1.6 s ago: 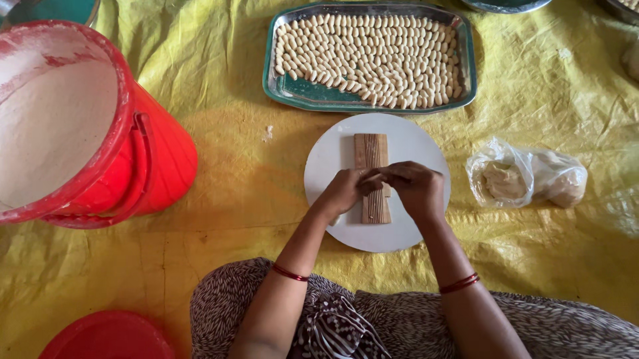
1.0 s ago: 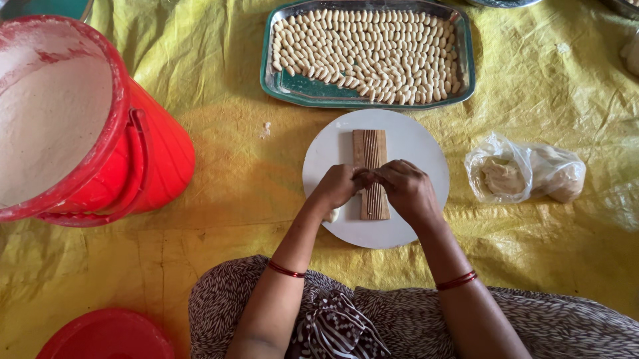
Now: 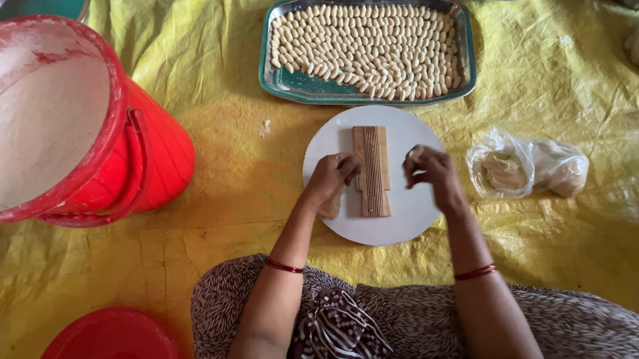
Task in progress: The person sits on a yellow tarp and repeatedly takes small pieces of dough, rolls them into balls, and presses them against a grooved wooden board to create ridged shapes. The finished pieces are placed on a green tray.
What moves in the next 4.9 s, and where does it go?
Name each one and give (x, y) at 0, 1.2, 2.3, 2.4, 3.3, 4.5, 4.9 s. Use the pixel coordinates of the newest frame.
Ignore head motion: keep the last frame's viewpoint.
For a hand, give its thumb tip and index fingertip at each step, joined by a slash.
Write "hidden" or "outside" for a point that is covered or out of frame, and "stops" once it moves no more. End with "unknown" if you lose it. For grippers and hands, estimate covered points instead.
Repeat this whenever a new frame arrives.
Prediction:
left hand: (361, 159)/(357, 175) (367, 173)/(371, 169) (371, 177)/(371, 184) (371, 178)/(372, 184) (362, 160)/(358, 139) (365, 181)/(367, 184) (368, 176)/(371, 178)
right hand: (414, 152)/(404, 171) (370, 172)/(371, 163) (372, 177)/(374, 180) (374, 179)/(372, 183) (408, 153)/(409, 145) (370, 180)/(363, 171) (381, 174)/(377, 182)

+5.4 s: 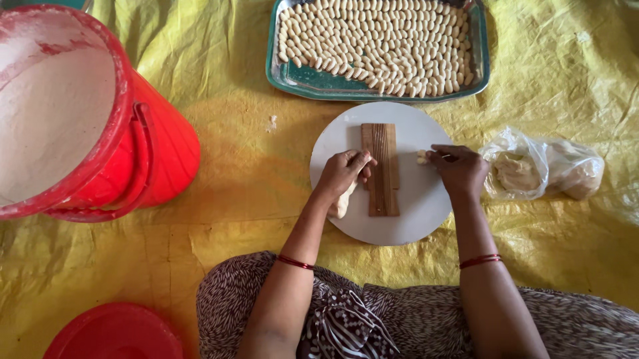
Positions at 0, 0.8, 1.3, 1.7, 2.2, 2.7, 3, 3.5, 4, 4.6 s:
left hand: (368, 154)/(374, 164) (371, 161)/(369, 153) (375, 169)/(371, 184) (372, 174)/(376, 181) (370, 158)/(374, 172) (362, 148)/(358, 131) (360, 150)/(355, 128) (378, 168)/(380, 165) (373, 170)/(373, 176) (339, 141)/(339, 154)
right hand: (435, 152)/(440, 151) (372, 172)/(372, 166) (375, 176)/(371, 166) (383, 174)/(381, 177) (441, 144)/(443, 144) (431, 142)/(438, 138) (366, 179)/(361, 174) (382, 164)/(381, 161) (379, 173)/(374, 171) (469, 136)/(457, 142)

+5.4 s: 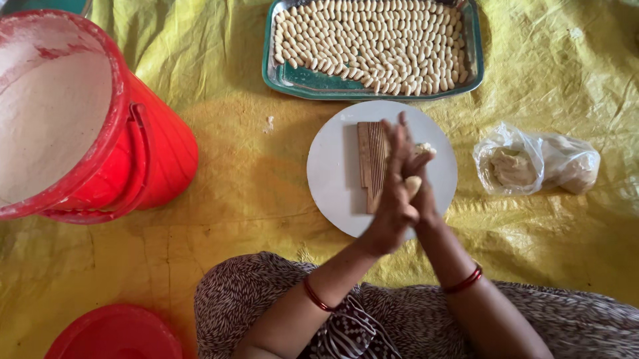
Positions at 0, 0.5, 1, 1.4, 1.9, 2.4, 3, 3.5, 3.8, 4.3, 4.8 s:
large lump of dough: (411, 186) (433, 195) (352, 202) (464, 208) (352, 189) (423, 186) (410, 188) (366, 169) (348, 167) (319, 165) (319, 165)
left hand: (408, 191)/(398, 131) (427, 220)/(419, 156) (339, 167)/(318, 108) (458, 250)/(458, 192) (325, 156)/(319, 114) (412, 207)/(418, 158) (403, 194)/(405, 143) (365, 173)/(326, 131) (355, 142)/(361, 114) (367, 152)/(388, 132) (376, 167)/(380, 160)
right hand: (430, 152)/(400, 112) (419, 140)/(448, 103) (373, 212)/(363, 151) (498, 146)/(465, 109) (375, 217)/(360, 160) (451, 154)/(433, 108) (430, 158)/(429, 110) (377, 177)/(365, 148) (373, 171)/(373, 159) (380, 161)/(380, 152) (379, 164)/(378, 155)

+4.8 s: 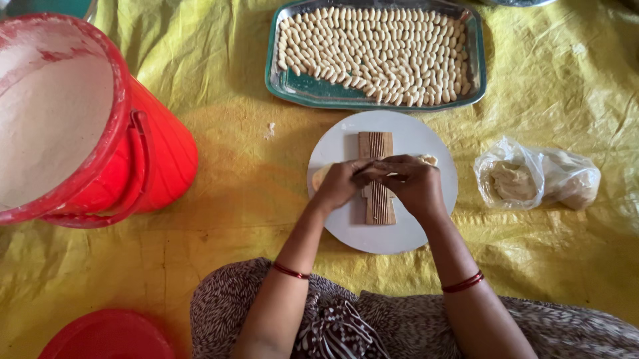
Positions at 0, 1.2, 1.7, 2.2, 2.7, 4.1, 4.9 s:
small dough portion: hidden (343, 153) (354, 164) hidden hidden (362, 166) hidden
left hand: (376, 176)/(381, 169) (338, 143)/(350, 156) (349, 150)/(358, 133) (375, 175)/(379, 164) (370, 178)/(371, 182) (365, 163)/(370, 147) (374, 176)/(366, 188)
right hand: (379, 174)/(379, 165) (435, 156)/(440, 156) (428, 150)/(431, 141) (373, 176)/(375, 168) (370, 181)/(368, 171) (445, 143)/(441, 147) (375, 174)/(375, 167)

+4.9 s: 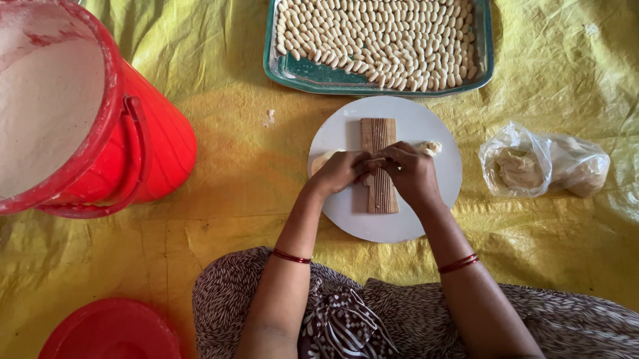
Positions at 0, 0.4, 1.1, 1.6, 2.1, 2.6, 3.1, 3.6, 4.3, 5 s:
left hand: (376, 164)/(368, 176) (374, 167)/(372, 169) (367, 150)/(364, 166) (372, 160)/(370, 125) (369, 163)/(374, 130) (372, 165)/(377, 144) (360, 148)/(366, 131) (368, 161)/(358, 117) (365, 168)/(378, 164) (370, 172)/(366, 175)
right hand: (378, 161)/(377, 154) (377, 167)/(377, 166) (427, 144)/(437, 134) (367, 172)/(363, 154) (374, 161)/(374, 153) (377, 165)/(375, 163) (446, 129)/(440, 137) (381, 161)/(379, 153) (377, 159)/(375, 155) (379, 170)/(376, 173)

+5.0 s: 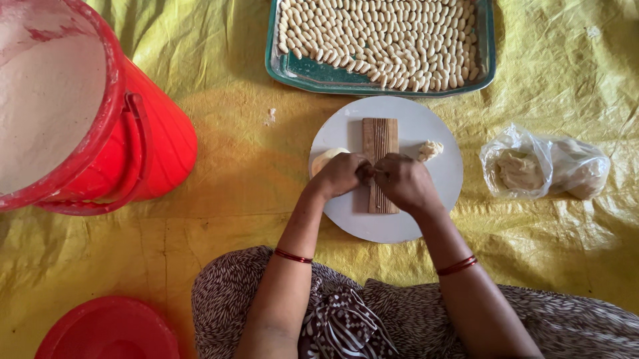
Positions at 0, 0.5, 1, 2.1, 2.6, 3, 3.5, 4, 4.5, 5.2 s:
small dough portion: hidden (365, 155) (355, 159) hidden hidden hidden hidden (373, 196) (348, 180) hidden
left hand: (371, 172)/(366, 175) (368, 152)/(364, 168) (357, 138)/(373, 127) (353, 131)/(375, 125) (379, 157)/(411, 148) (397, 175)/(409, 150) (354, 159)/(386, 137) (342, 159)/(384, 161) (313, 136)/(351, 111) (383, 187)/(375, 138)
right hand: (380, 170)/(377, 173) (454, 148)/(458, 152) (427, 146)/(429, 140) (421, 145)/(418, 135) (350, 170)/(363, 123) (336, 190)/(349, 134) (329, 214)/(333, 148) (389, 168)/(360, 133) (354, 192)/(354, 173) (381, 147)/(385, 138)

